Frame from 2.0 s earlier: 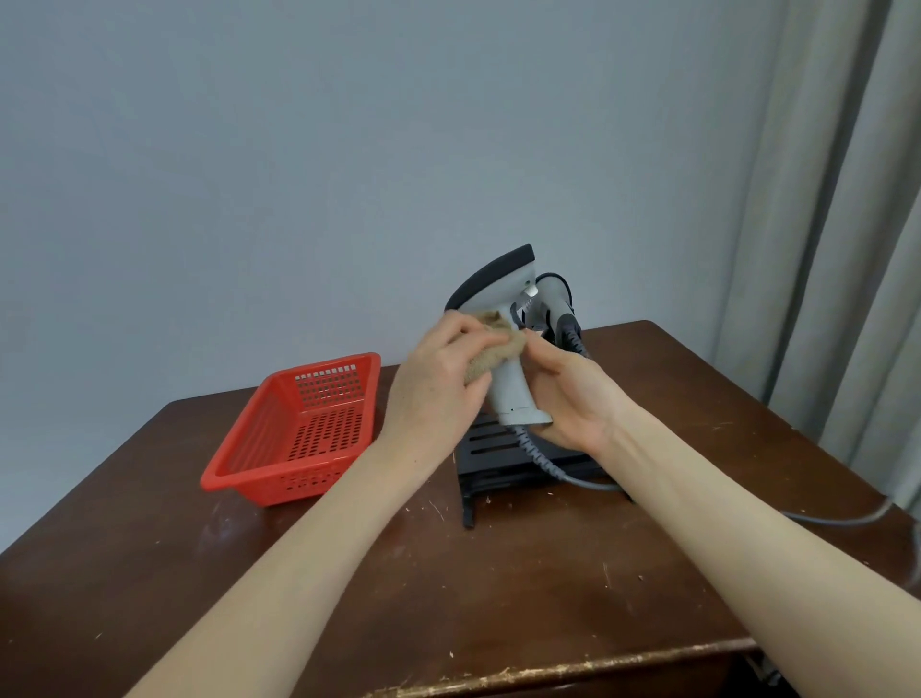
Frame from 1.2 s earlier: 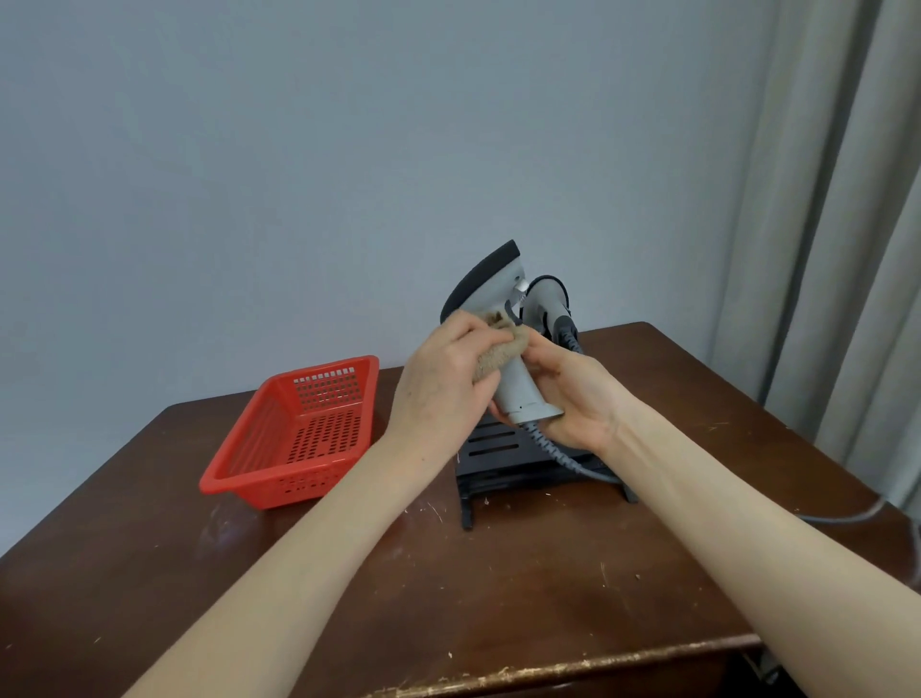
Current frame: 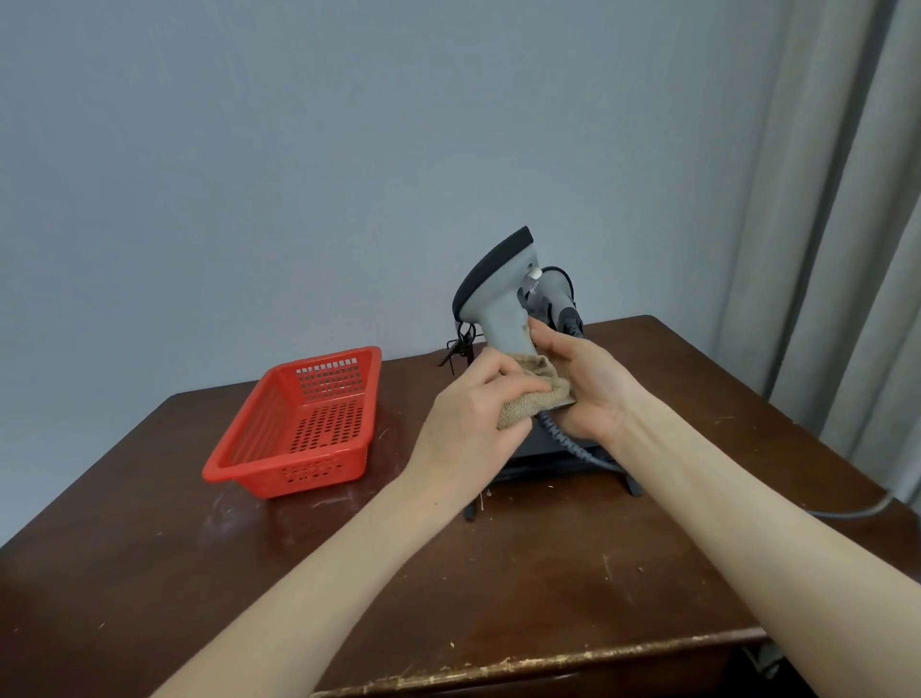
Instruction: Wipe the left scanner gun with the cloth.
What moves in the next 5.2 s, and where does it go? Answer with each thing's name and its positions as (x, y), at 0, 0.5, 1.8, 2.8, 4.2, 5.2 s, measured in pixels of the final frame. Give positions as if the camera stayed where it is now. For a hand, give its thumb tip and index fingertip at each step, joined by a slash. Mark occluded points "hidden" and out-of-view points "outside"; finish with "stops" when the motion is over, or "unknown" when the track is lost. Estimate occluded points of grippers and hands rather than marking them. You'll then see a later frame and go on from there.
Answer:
gray corded barcode scanner: (505, 321) (507, 318) (500, 314) (496, 321) (502, 321) (504, 347)
beige frayed cloth: (535, 394) (528, 375) (500, 346) (514, 358) (497, 356) (533, 413)
left hand: (517, 409)/(545, 379) (516, 391)/(542, 361) (489, 353)/(504, 326) (507, 371)/(509, 338) (489, 368)/(502, 333) (513, 420)/(533, 393)
right hand: (521, 326)/(495, 314) (519, 325)/(489, 328) (516, 355)/(493, 334) (519, 348)/(495, 351) (523, 338)/(492, 351) (537, 336)/(499, 345)

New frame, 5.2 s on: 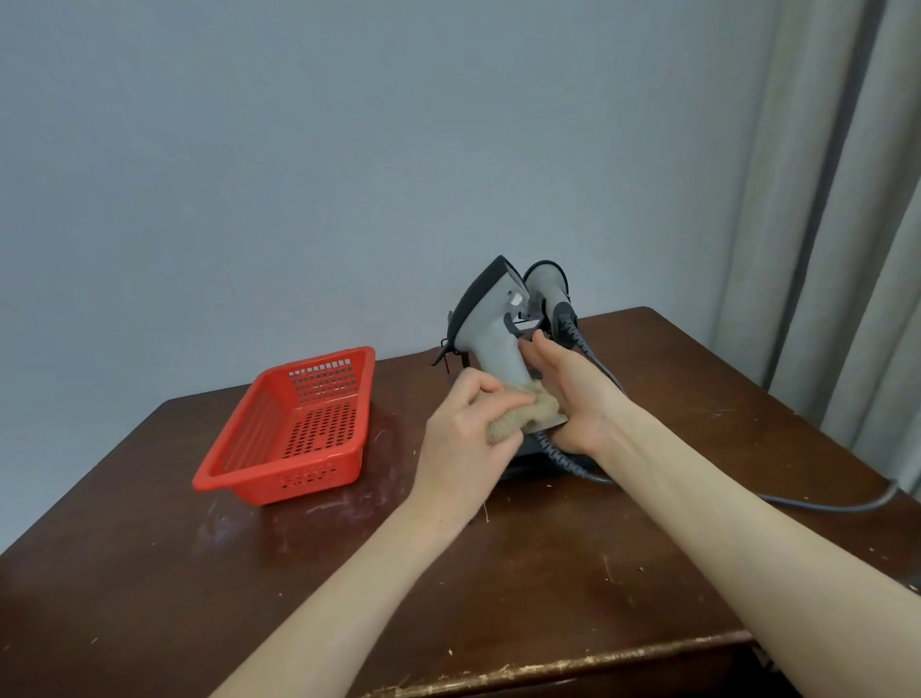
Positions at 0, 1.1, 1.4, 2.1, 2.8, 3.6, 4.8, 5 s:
gray corded barcode scanner: (497, 345) (514, 335) (514, 339) (546, 328) (550, 334) (537, 300) (554, 309) (557, 310)
beige frayed cloth: (527, 413) (536, 399) (458, 395) (514, 323) (523, 320) (542, 343) (571, 358) (501, 316)
left hand: (507, 421)/(527, 393) (526, 413)/(548, 388) (449, 392)/(465, 371) (519, 330)/(521, 291) (523, 334)/(528, 294) (532, 350)/(544, 306) (562, 371)/(584, 337) (493, 327)/(503, 293)
right hand: (529, 333)/(491, 343) (525, 301)/(479, 351) (486, 353)/(494, 358) (530, 301)/(515, 330) (537, 299)/(512, 324) (554, 314)/(527, 341) unknown

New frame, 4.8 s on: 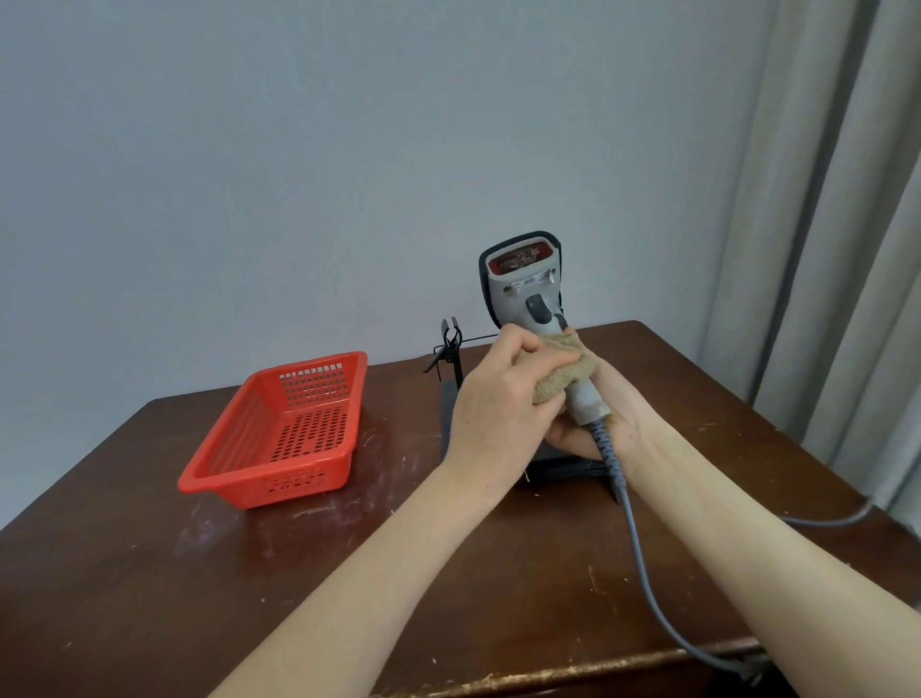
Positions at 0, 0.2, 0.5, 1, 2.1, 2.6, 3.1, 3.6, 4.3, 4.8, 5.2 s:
gray corded barcode scanner: (547, 320) (550, 322) (548, 319) (549, 323) (554, 329) (553, 337) (550, 353) (538, 380) (540, 386) (553, 377) (555, 387)
beige frayed cloth: (563, 368) (495, 326) (510, 319) (581, 390) (567, 382) (536, 385) (487, 347) (504, 328) (484, 341) (484, 327) (497, 326)
left hand: (554, 381)/(575, 349) (487, 336)/(497, 303) (502, 332)/(509, 290) (584, 397)/(601, 369) (559, 396)/(583, 360) (532, 394)/(552, 369) (482, 350)/(504, 335) (506, 337)/(514, 309) (482, 340)/(480, 331) (491, 326)/(485, 321) (506, 322)/(507, 315)

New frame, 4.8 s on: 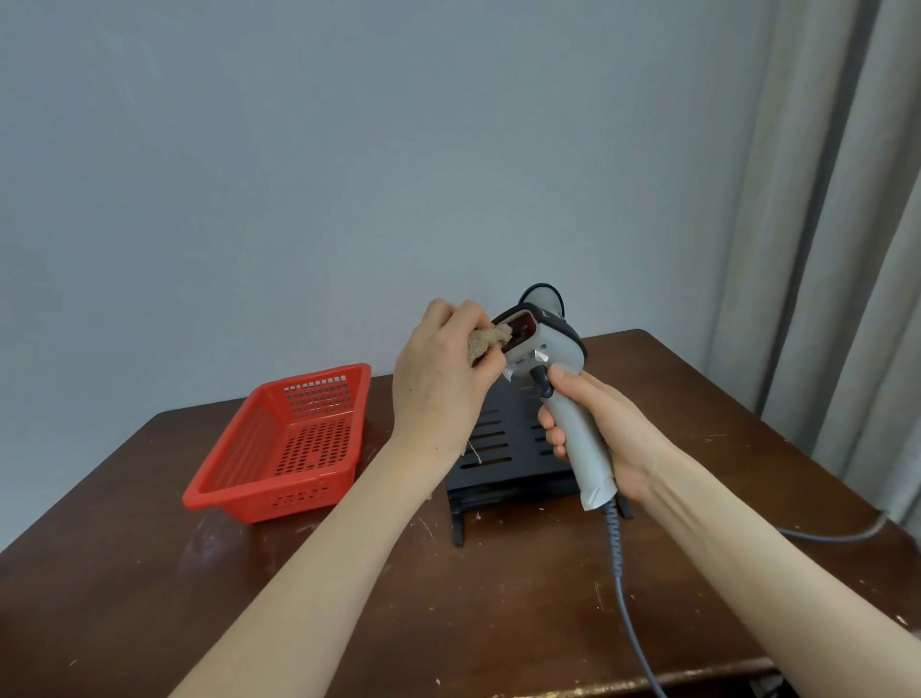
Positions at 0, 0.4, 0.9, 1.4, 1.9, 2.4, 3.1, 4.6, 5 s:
gray corded barcode scanner: (555, 390) (558, 400) (562, 408) (561, 405) (559, 405) (560, 407) (563, 409) (568, 403) (562, 400)
beige frayed cloth: (486, 341) (499, 340) (498, 355) (503, 351) (503, 351) (505, 354) (507, 356) (494, 368) (506, 355)
left hand: (492, 339)/(487, 335) (508, 336)/(509, 329) (518, 349)/(510, 357) (522, 350)/(528, 337) (522, 350)/(528, 336) (521, 354)/(523, 344) (507, 359)/(515, 341) (508, 366)/(519, 354) (520, 351)/(531, 335)
right hand: (544, 368)/(535, 382) (540, 372)/(539, 387) (543, 382)/(540, 392) (542, 377)/(536, 399) (540, 379)/(535, 399) (539, 382)/(535, 406) (544, 383)/(538, 405) stops

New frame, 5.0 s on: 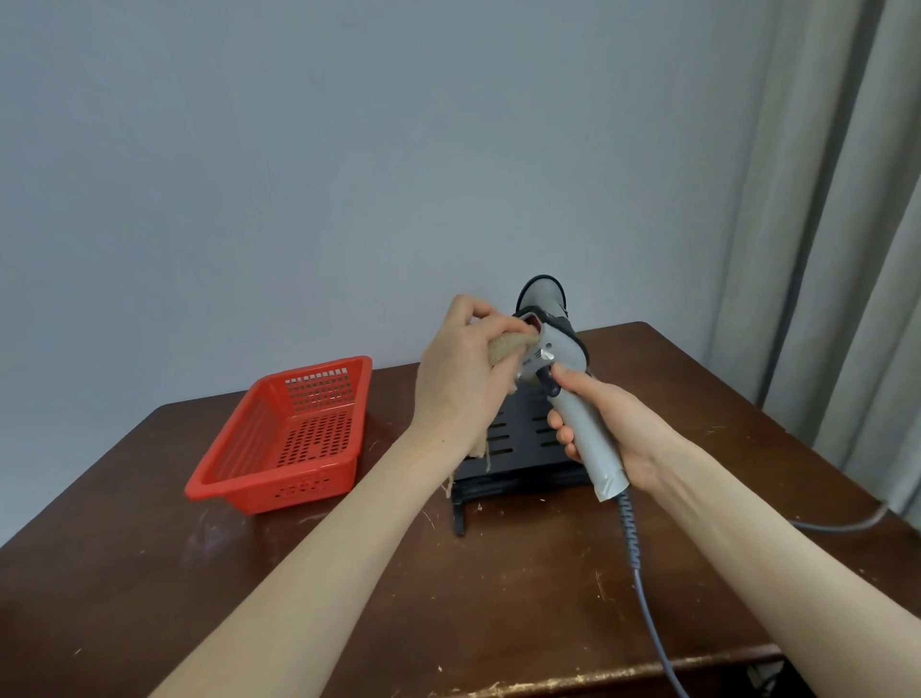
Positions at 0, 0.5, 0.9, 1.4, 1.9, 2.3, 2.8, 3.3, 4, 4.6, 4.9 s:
beige frayed cloth: (507, 347) (504, 343) (498, 350) (512, 347) (465, 359) (511, 347) (520, 335) (511, 326) (519, 341) (502, 400) (509, 445)
left hand: (521, 342)/(532, 326) (501, 346)/(513, 334) (514, 344)/(525, 330) (524, 340)/(535, 324) (471, 355)/(484, 339) (519, 349)/(540, 332) (525, 339)/(537, 317) (520, 319)/(512, 308) (522, 350)/(536, 336) (478, 359)/(500, 371) (531, 411)/(497, 359)
right hand: (545, 364)/(536, 390) (560, 363)/(550, 389) (551, 361)/(541, 386) (548, 369)/(543, 392) (563, 365)/(550, 391) (557, 368)/(547, 396) (556, 363)/(545, 392) (555, 367)/(542, 397) (562, 368)/(546, 395) (567, 360)/(529, 378) (548, 359)/(523, 384)

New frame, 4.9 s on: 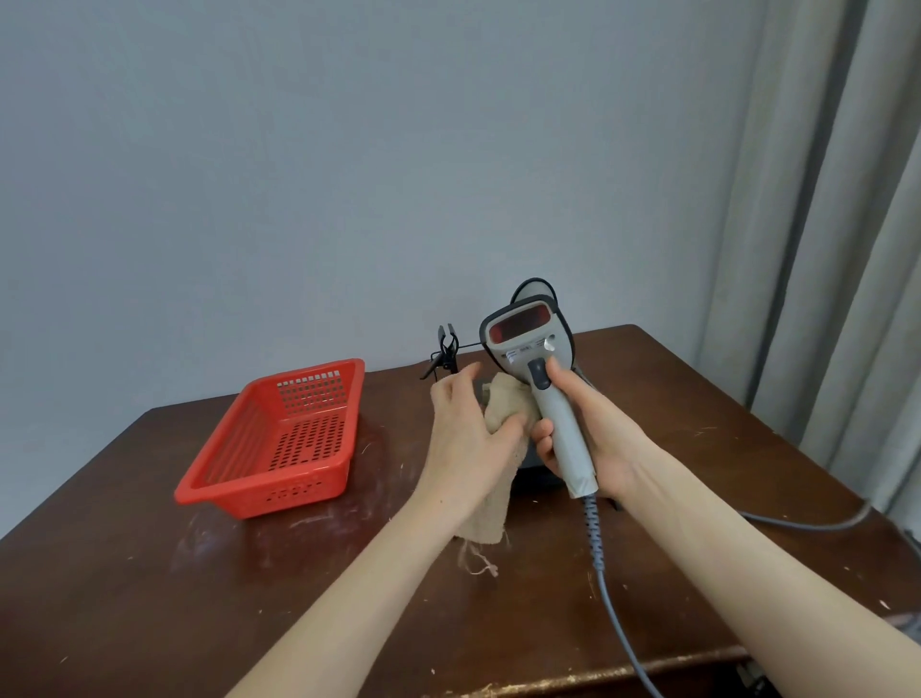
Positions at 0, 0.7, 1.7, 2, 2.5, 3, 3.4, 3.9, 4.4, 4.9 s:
gray corded barcode scanner: (545, 384) (550, 392) (557, 394) (558, 393) (562, 399) (559, 391) (562, 396) stops
beige frayed cloth: (501, 446) (514, 341) (498, 355) (520, 335) (502, 354) (503, 353) (489, 357) (464, 367) (483, 357) (472, 376)
left hand: (522, 412)/(489, 361) (502, 353)/(517, 330) (487, 363)/(505, 343) (506, 337)/(532, 309) (502, 344)/(521, 341) (497, 353)/(516, 339) (487, 358)/(500, 341) (469, 357)/(487, 358) (466, 362)/(489, 355) (481, 369)/(505, 376)
right hand: (538, 360)/(514, 385) (541, 371)/(514, 392) (550, 373)/(530, 394) (547, 369)/(532, 400) (550, 378)/(531, 405) (549, 370)/(529, 395) (556, 375)/(532, 399) (551, 375)/(535, 405) stops

